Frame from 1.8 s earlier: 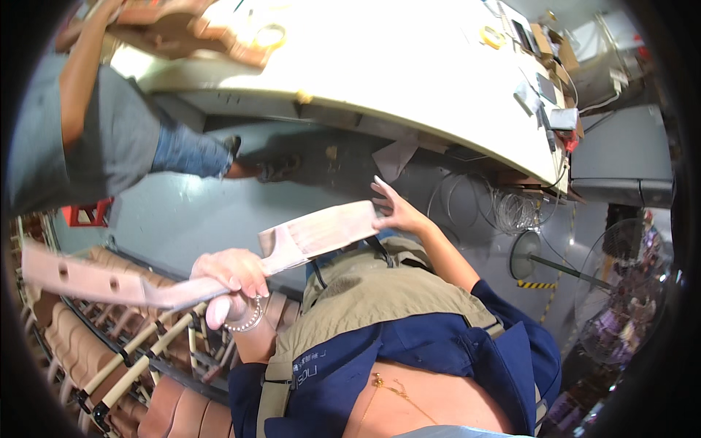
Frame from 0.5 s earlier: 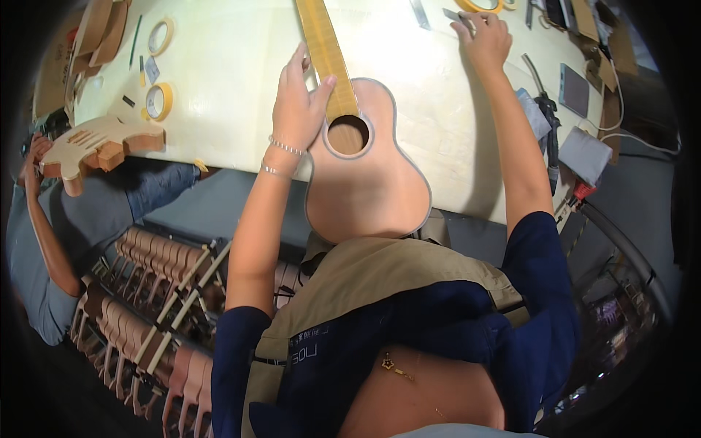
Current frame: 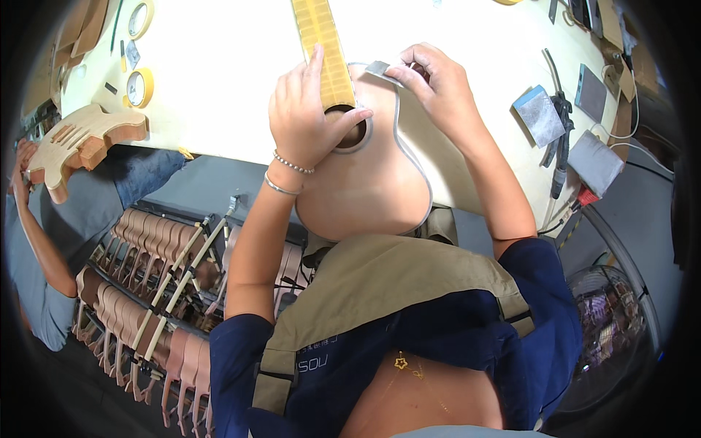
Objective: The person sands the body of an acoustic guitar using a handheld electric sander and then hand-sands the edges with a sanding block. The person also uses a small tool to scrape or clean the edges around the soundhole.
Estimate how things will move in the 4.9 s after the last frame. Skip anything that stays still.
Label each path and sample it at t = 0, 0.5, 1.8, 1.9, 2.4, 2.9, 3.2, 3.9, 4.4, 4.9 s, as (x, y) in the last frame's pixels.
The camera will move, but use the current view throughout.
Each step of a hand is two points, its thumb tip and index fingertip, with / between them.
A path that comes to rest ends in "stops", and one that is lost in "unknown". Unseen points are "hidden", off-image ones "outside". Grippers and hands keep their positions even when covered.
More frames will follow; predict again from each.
small metal scraper blade: (380, 69) (361, 63) (359, 64) (360, 67) (360, 66) (362, 72) (360, 62) (359, 69) (371, 116) (358, 70)
right hand: (390, 69)/(400, 64) (368, 71)/(374, 68) (367, 68)/(373, 69) (370, 78)/(375, 78) (367, 69)/(377, 69) (372, 77)/(378, 77) (365, 67)/(377, 66) (370, 74)/(372, 71) (381, 113)/(376, 108) (370, 75)/(370, 71)

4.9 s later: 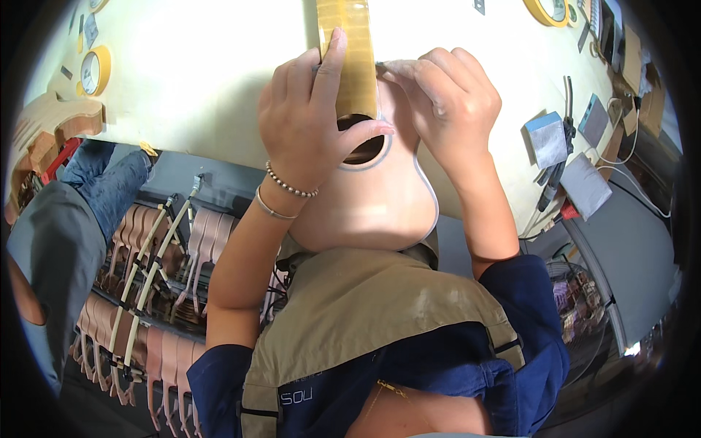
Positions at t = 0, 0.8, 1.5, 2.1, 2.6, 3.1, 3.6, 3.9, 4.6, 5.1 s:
small metal scraper blade: (382, 67) (385, 104) (385, 67) (383, 63) (384, 62) (386, 62) (388, 67) (386, 73) (386, 119) (386, 114)
right hand: (396, 75)/(400, 72) (401, 107)/(402, 104) (401, 83)/(404, 78) (399, 78)/(405, 76) (400, 76)/(405, 73) (397, 80)/(407, 79) (399, 79)/(403, 76) (398, 88)/(398, 80) (405, 124)/(406, 120) (402, 113)/(404, 109)

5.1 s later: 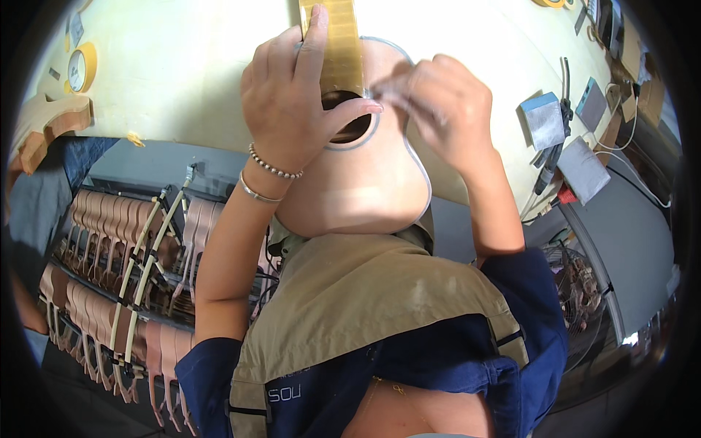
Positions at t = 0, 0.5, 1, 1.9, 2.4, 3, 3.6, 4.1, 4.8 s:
small metal scraper blade: (375, 92) (376, 100) (377, 52) (383, 45) (374, 40) (374, 98) (376, 88) (374, 98) (378, 98)
right hand: (391, 91)/(393, 87) (392, 103)/(393, 98) (394, 70)/(389, 62) (392, 67)/(394, 59) (389, 59)/(390, 51) (391, 106)/(387, 99) (396, 106)/(391, 97) (395, 110)/(389, 100) (397, 111)/(389, 100)

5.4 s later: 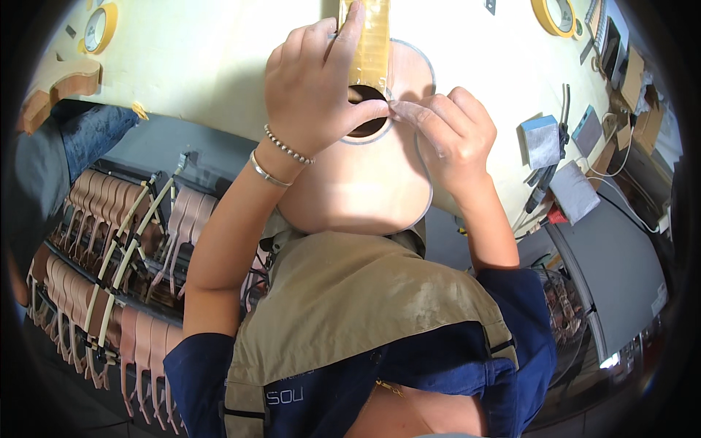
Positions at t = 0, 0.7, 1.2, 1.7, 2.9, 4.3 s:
small unfinished acoustic guitar with taped fretboard: (363, 127) (361, 126) (318, 90) outside outside outside
small metal scraper blade: (392, 104) (394, 105) (523, 184) (513, 125) (401, 17) (407, 42)
left hand: (381, 108)/(364, 7) (380, 105)/(357, 4) outside (413, 125)/(441, 123) (405, 58)/(381, 8) (403, 66)/(386, 18)
right hand: (406, 108)/(403, 100) (419, 112)/(415, 104) (529, 186)/(520, 179) (510, 141)/(507, 123) (421, 26)/(423, 19) (425, 48)/(428, 48)

